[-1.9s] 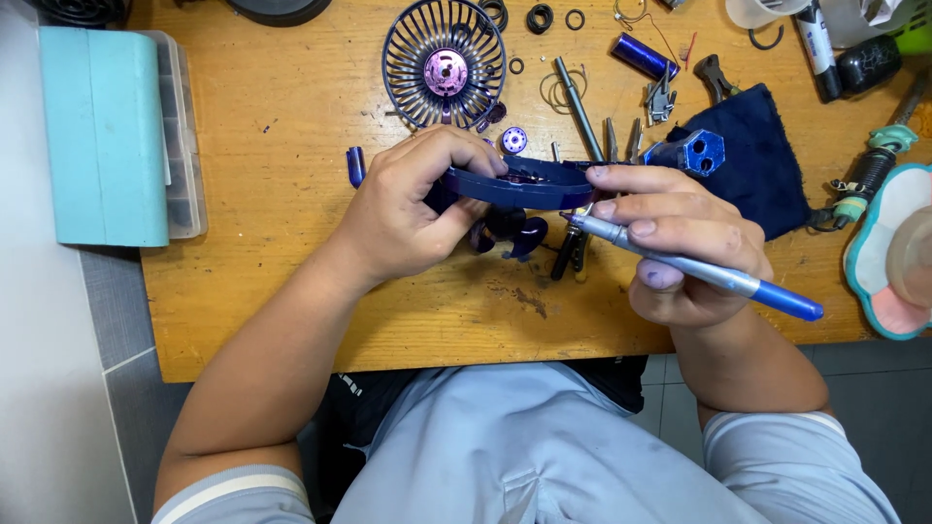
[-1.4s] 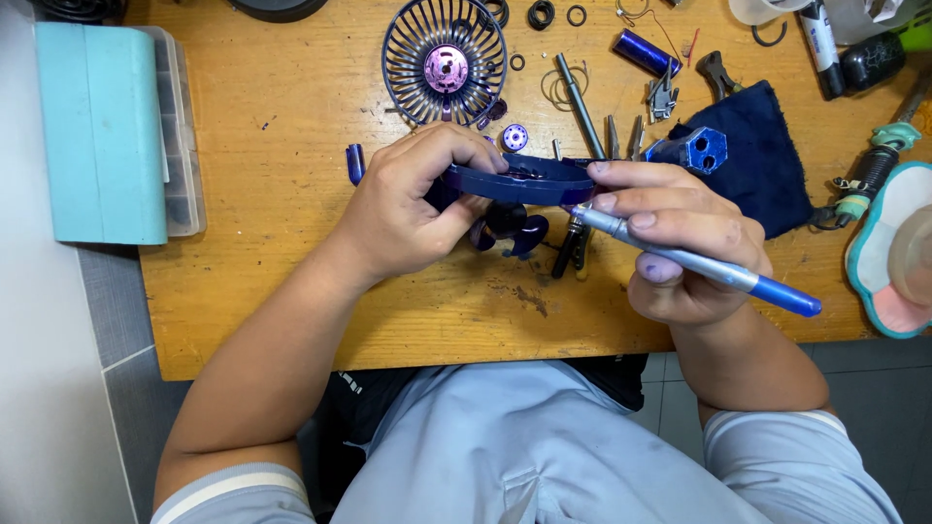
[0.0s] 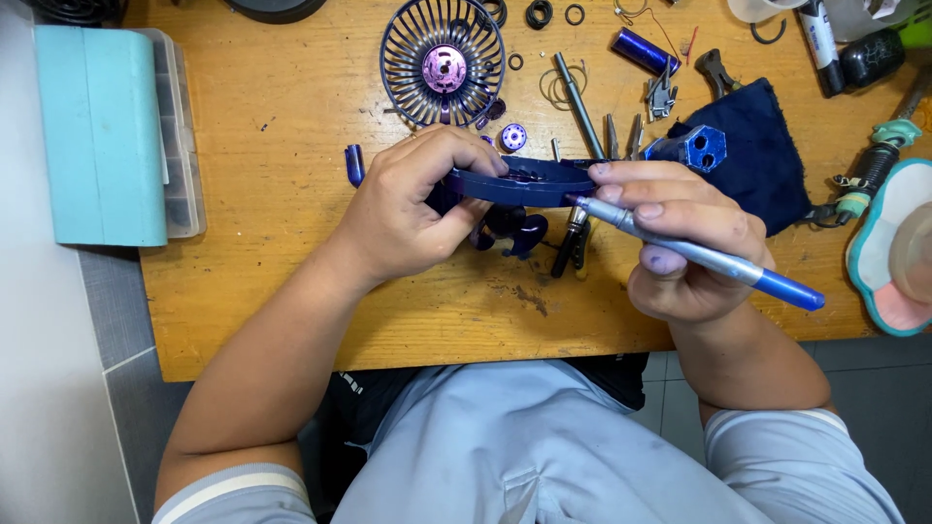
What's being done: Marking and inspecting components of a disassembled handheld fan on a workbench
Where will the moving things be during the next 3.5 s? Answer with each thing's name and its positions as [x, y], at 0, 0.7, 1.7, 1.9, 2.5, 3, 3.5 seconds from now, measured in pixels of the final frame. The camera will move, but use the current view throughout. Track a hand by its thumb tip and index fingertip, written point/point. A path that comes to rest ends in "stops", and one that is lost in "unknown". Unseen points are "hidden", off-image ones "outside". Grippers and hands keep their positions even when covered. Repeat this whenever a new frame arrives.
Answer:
right hand: [658, 251]/[641, 220] [662, 259]/[643, 225] [669, 253]/[645, 215] [680, 247]/[661, 213] [675, 249]/[649, 215] [678, 248]/[661, 213] [680, 257]/[660, 218]

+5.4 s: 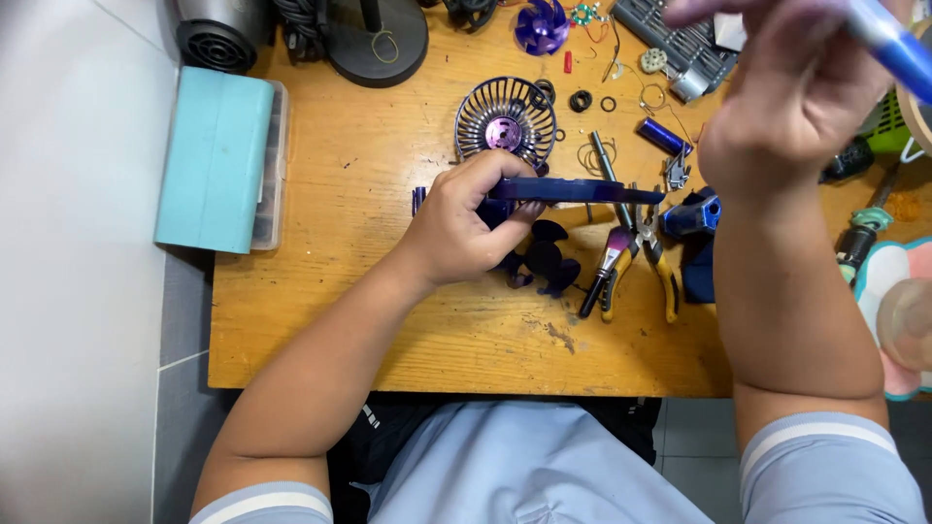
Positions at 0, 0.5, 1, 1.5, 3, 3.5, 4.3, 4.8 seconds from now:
dark blue fan housing: [556, 191] [572, 218] [562, 229] stops
silver and blue marker pen: hidden [746, 256] [727, 286] [719, 289] [707, 292] stops
left hand: [535, 207]/[532, 193] [539, 226]/[547, 210] [537, 230]/[543, 218] [534, 229]/[541, 216] stops

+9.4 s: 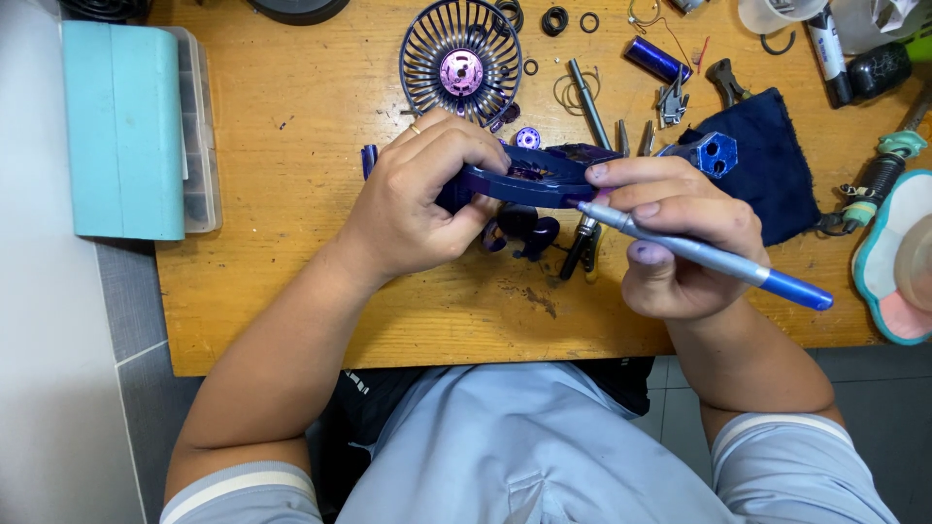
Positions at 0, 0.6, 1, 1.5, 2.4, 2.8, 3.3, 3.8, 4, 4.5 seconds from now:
dark blue fan housing: [530, 179] [529, 180] [527, 180] [529, 181] [528, 184] [528, 185] [530, 187] [517, 197] [510, 181] [498, 179]
silver and blue marker pen: [700, 253] [700, 250] [683, 259] [693, 254] [694, 257] [688, 261] [702, 260] [741, 236] [731, 204] [702, 235]
left hand: [489, 185]/[496, 171] [486, 186]/[496, 172] [486, 184]/[494, 173] [488, 183]/[495, 175] [487, 186]/[495, 177] [487, 186]/[497, 177] [491, 186]/[499, 177] [495, 201]/[488, 177] [490, 189]/[479, 164] [476, 186]/[465, 173]
right hand: [637, 246]/[636, 220] [638, 245]/[639, 217] [629, 249]/[628, 224] [635, 248]/[636, 219] [634, 253]/[635, 225] [629, 253]/[631, 225] [649, 256]/[648, 225] [705, 239]/[711, 200] [682, 203]/[692, 166] [650, 229]/[644, 199]

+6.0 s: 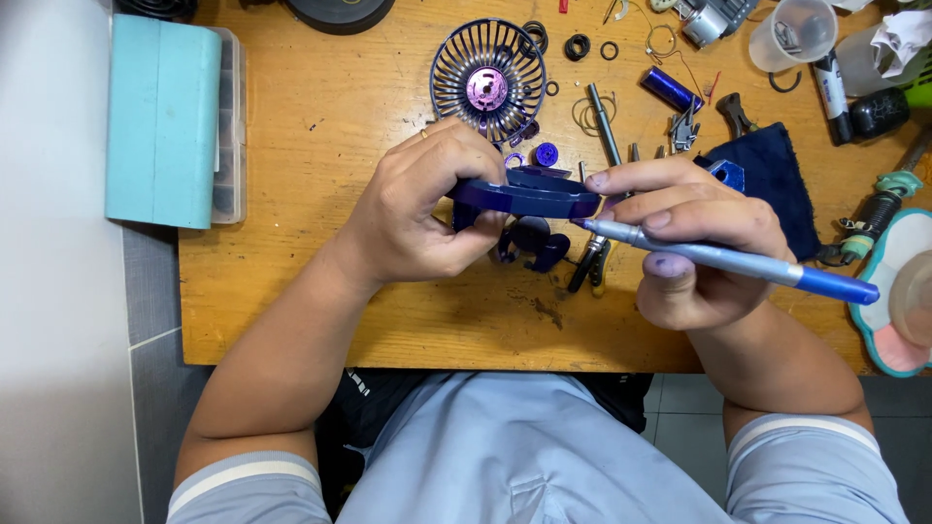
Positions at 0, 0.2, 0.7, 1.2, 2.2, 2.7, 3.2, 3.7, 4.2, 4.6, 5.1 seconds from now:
silver and blue marker pen: [724, 258] [719, 257] [729, 249] [726, 252] [725, 257] [720, 266] [717, 270] [713, 267] [716, 263] [721, 270] [709, 278]
right hand: [664, 255]/[652, 226] [660, 252]/[655, 224] [672, 248]/[666, 219] [668, 248]/[664, 219] [663, 255]/[655, 226] [654, 259]/[649, 231] [652, 263]/[645, 237] [648, 258]/[644, 231] [650, 257]/[649, 227] [653, 262]/[648, 236] [644, 268]/[639, 243]

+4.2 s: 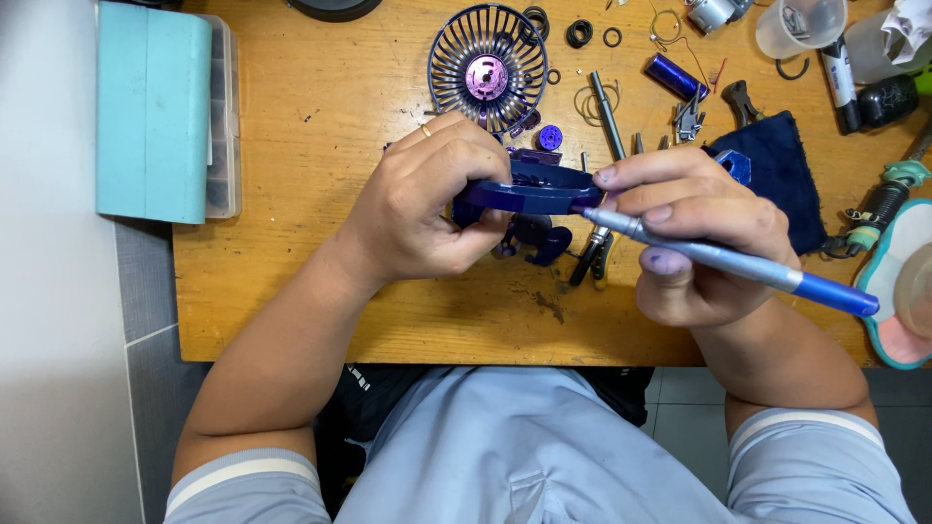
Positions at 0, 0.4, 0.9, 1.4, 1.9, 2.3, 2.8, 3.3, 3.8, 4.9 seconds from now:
right hand: [657, 252]/[656, 220] [660, 257]/[655, 229] [651, 263]/[645, 237] [657, 256]/[656, 224] [661, 254]/[658, 226] [656, 257]/[652, 228] [652, 263]/[646, 233] [669, 259]/[661, 227] [654, 264]/[650, 234] [647, 264]/[648, 235]

